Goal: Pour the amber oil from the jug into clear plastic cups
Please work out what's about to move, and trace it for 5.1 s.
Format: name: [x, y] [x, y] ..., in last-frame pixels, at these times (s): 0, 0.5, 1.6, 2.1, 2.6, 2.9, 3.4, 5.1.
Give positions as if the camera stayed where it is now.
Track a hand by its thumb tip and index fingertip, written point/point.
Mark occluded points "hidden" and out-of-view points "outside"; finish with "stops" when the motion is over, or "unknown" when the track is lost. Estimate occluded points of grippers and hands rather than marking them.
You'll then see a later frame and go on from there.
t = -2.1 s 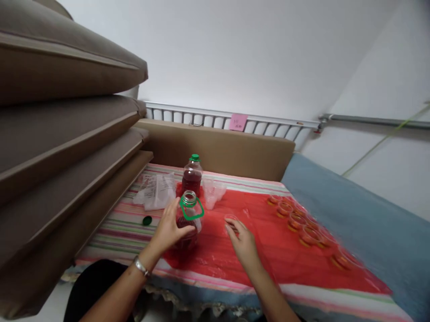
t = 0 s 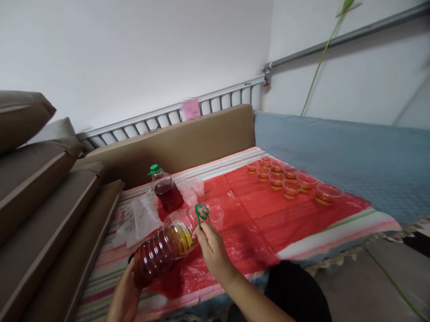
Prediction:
open oil jug with green handle: [167, 245] [166, 244] [170, 239] [170, 238] [169, 238] [169, 238] [168, 240] [150, 264]
left hand: [139, 254]/[146, 248] [140, 260]/[140, 259] [142, 255]/[140, 255] [142, 255]/[138, 253] [141, 254]/[138, 254] [142, 253]/[139, 252] [144, 251]/[140, 250] unknown
right hand: [199, 229]/[195, 239] [200, 224]/[197, 236] [206, 218]/[202, 229] [206, 217]/[203, 229] [207, 217]/[203, 229] [207, 217]/[203, 229] [207, 217]/[203, 229] [160, 244]/[160, 256]

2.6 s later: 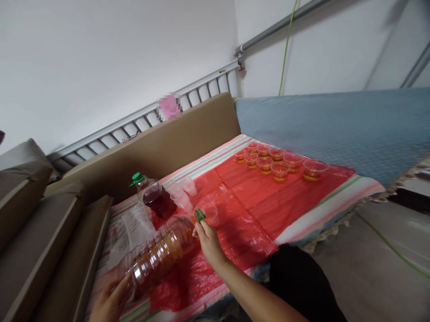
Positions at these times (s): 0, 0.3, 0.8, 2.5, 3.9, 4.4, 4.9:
open oil jug with green handle: [160, 251] [159, 252] [159, 254] [134, 291] hidden hidden [146, 271]
clear plastic cup: [210, 215] [210, 215] [210, 215] [210, 215] [269, 191] [298, 179] [271, 177]
right hand: [197, 220]/[195, 233] [197, 220]/[195, 233] [197, 220]/[195, 233] [143, 266]/[146, 279] [270, 196]/[271, 196] [295, 183]/[300, 180] [280, 180]/[279, 176]

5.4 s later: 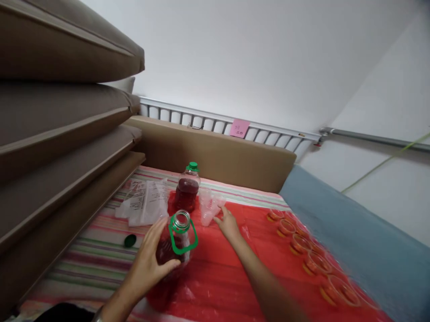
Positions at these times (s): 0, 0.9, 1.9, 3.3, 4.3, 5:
clear plastic cup: hidden [235, 220] [220, 256] stops
right hand: [216, 217]/[217, 206] [230, 229]/[232, 230] [225, 267]/[226, 266] [232, 229]/[235, 226] [239, 238]/[241, 237] [218, 222]/[220, 221]

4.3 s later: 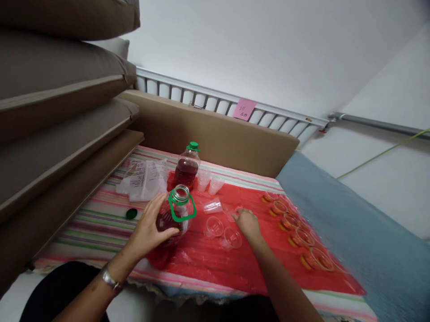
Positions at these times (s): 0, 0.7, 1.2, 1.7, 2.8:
clear plastic cup: [216, 206] [216, 205] [210, 204] [204, 202] [216, 207]
right hand: [234, 214]/[236, 214] [214, 200]/[216, 199] unknown

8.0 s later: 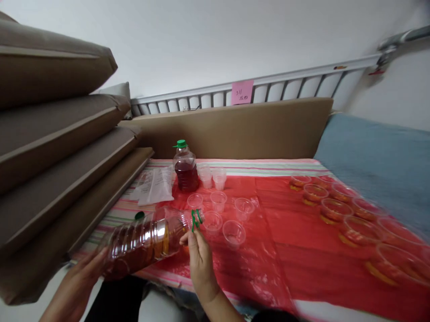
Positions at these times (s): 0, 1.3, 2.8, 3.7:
left hand: [113, 251]/[115, 246] [115, 243]/[114, 241] [115, 240]/[114, 236] unknown
right hand: [193, 232]/[183, 243] [198, 228]/[188, 241] [200, 228]/[190, 240] [201, 227]/[191, 239]

